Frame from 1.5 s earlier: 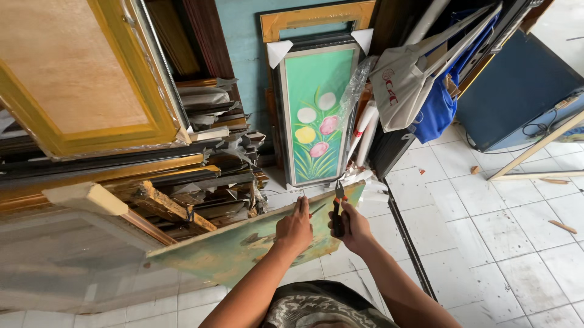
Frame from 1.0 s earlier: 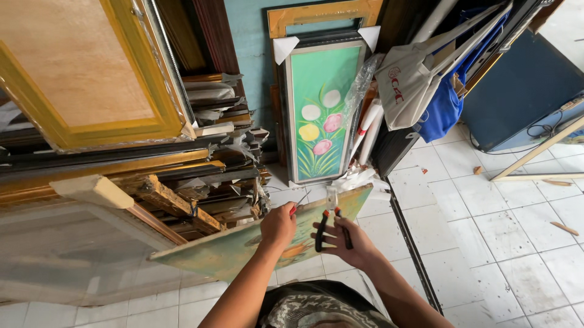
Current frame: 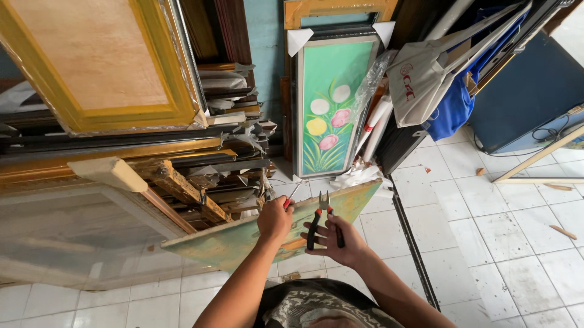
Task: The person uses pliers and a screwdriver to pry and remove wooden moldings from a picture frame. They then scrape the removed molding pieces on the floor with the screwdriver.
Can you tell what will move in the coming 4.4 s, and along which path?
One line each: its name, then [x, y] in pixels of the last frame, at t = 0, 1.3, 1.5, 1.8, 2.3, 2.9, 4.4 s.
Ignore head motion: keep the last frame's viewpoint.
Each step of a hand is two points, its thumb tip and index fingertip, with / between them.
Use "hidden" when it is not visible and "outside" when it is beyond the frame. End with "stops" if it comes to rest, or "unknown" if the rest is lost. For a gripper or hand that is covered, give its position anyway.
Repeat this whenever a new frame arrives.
pliers with black and orange handles: [324, 218] [320, 216] [318, 215] [319, 210] [318, 214] [315, 221] [290, 220]
red-handled screwdriver: [287, 201] [284, 202] [283, 202] [285, 203] [285, 203] [283, 201] [263, 208]
left hand: [292, 210]/[293, 205] [291, 209]/[291, 205] [289, 209]/[288, 205] [291, 211]/[290, 207] [292, 211]/[290, 208] [290, 206]/[289, 206] [272, 214]/[269, 212]
right hand: [326, 217]/[333, 230] [323, 210]/[325, 226] [320, 209]/[324, 224] [322, 206]/[325, 219] [322, 209]/[326, 224] [314, 224]/[319, 236] [291, 215]/[296, 229]

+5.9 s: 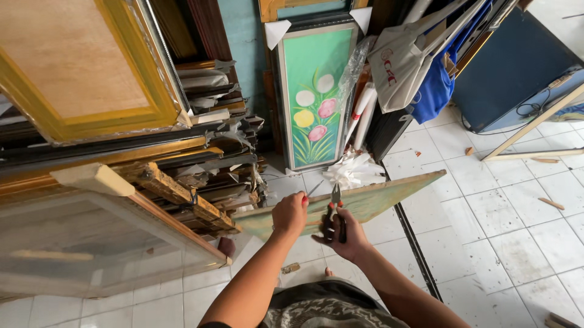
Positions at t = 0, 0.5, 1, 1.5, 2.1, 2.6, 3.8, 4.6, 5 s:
pliers with black and orange handles: [336, 210] [322, 215] [322, 207] [309, 214] [310, 203] [320, 202] [295, 211] [274, 213] [270, 214]
red-handled screwdriver: [306, 198] [293, 209] [292, 206] [285, 209] [284, 209] [284, 208] [277, 211] [248, 216] [248, 215]
left hand: [306, 202]/[305, 199] [288, 214]/[294, 200] [287, 212]/[294, 197] [280, 216]/[284, 200] [279, 215]/[284, 200] [279, 215]/[284, 199] [275, 215]/[279, 198] [245, 223]/[247, 197] [246, 223]/[248, 197]
right hand: [337, 208]/[339, 225] [321, 214]/[329, 226] [324, 202]/[326, 218] [311, 214]/[317, 226] [302, 209]/[314, 219] [323, 198]/[328, 213] [295, 202]/[304, 219] [277, 202]/[280, 219] [274, 205]/[274, 223]

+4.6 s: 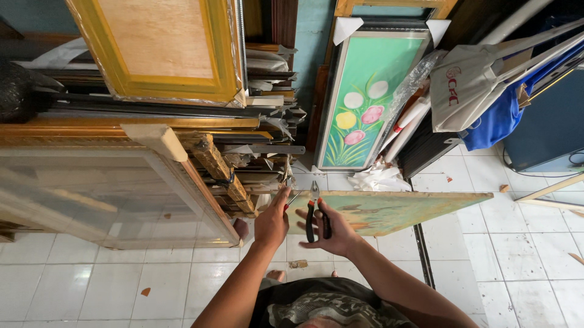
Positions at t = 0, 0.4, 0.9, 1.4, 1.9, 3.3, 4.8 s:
large green canvas painting on wooden stretcher: [376, 210] [375, 211] [372, 211] [370, 209] [371, 211] [371, 208] [362, 211]
pliers with black and orange handles: [316, 210] [312, 210] [317, 215] [312, 208] [314, 208] [303, 208] [289, 214]
red-handled screwdriver: [287, 206] [286, 205] [286, 204] [285, 202] [284, 204] [281, 202] [265, 211]
left hand: [282, 212]/[289, 187] [282, 213]/[289, 188] [284, 211]/[290, 188] [300, 201]/[290, 187] [297, 204]/[289, 190] [279, 208]/[282, 185] [264, 220]/[274, 189]
right hand: [320, 200]/[321, 217] [316, 202]/[314, 220] [308, 215]/[314, 231] [312, 198]/[308, 215] [322, 202]/[321, 221] [309, 200]/[313, 216] [297, 208]/[300, 225]

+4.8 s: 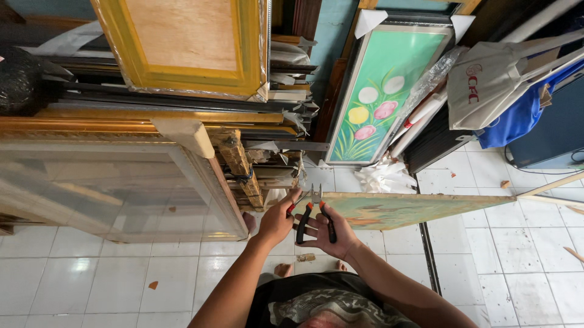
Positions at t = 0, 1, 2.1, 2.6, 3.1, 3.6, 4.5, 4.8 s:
large green canvas painting on wooden stretcher: [391, 210] [392, 209] [396, 215] [396, 217] [390, 210] [388, 205] [419, 207] [445, 210]
pliers with black and orange handles: [316, 211] [349, 196] [342, 202] [360, 196] [280, 138] [254, 128] stops
red-handled screwdriver: [291, 208] [296, 189] [296, 199] [290, 197] [288, 191] [288, 192] [327, 188] [387, 180]
left hand: [289, 217]/[299, 186] [302, 197]/[299, 189] [306, 209]/[295, 206] [304, 207]/[301, 200] [302, 199]/[298, 198] [301, 197]/[298, 197] [351, 183]/[332, 190] [366, 166]/[364, 181]
right hand: [323, 205]/[328, 223] [340, 206]/[348, 211] [346, 210]/[349, 205] [355, 205]/[356, 203] [284, 149]/[289, 143] [265, 134]/[266, 124] [333, 196]/[323, 194] [397, 185]/[391, 188]

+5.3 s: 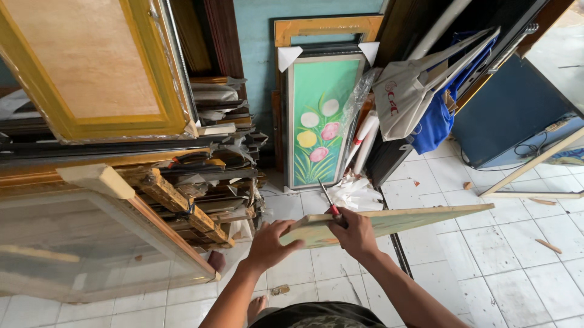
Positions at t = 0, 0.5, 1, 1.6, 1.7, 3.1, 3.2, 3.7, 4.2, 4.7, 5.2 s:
large green canvas painting on wooden stretcher: [379, 223] [274, 256] [270, 277] [277, 280] [279, 275] [281, 273] [282, 272] [281, 274] stops
red-handled screwdriver: [334, 209] [399, 208] [393, 240] [406, 275] [408, 276] [405, 265] [403, 264] [404, 266] [405, 266] stops
left hand: [305, 241]/[296, 223] [337, 233]/[327, 238] [340, 261]/[332, 264] [354, 269]/[349, 267] [357, 264]/[353, 261] [382, 260]/[375, 259] [382, 260]/[375, 259] [381, 264]/[375, 260] [381, 266]/[375, 261] stops
right hand: [333, 225]/[333, 216] [388, 222]/[385, 214] [383, 249]/[384, 249] [404, 283]/[404, 274] [409, 283]/[407, 271] [408, 277]/[402, 262] [407, 276]/[402, 261] [406, 275]/[402, 264] stops

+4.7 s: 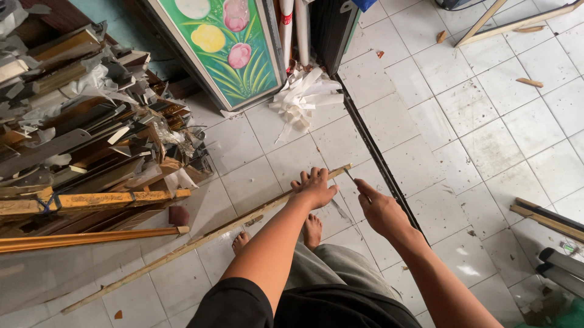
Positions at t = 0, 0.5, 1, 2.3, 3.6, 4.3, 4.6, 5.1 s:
large green canvas painting on wooden stretcher: [212, 235] [211, 237] [211, 237] [212, 229] [217, 222] [208, 224] stops
right hand: [359, 194]/[354, 179] [359, 195]/[354, 180] [360, 198]/[355, 182] [357, 191]/[351, 178] [358, 188]/[355, 177] [354, 184]/[358, 189] [352, 185]/[356, 192] [345, 179]/[347, 195]

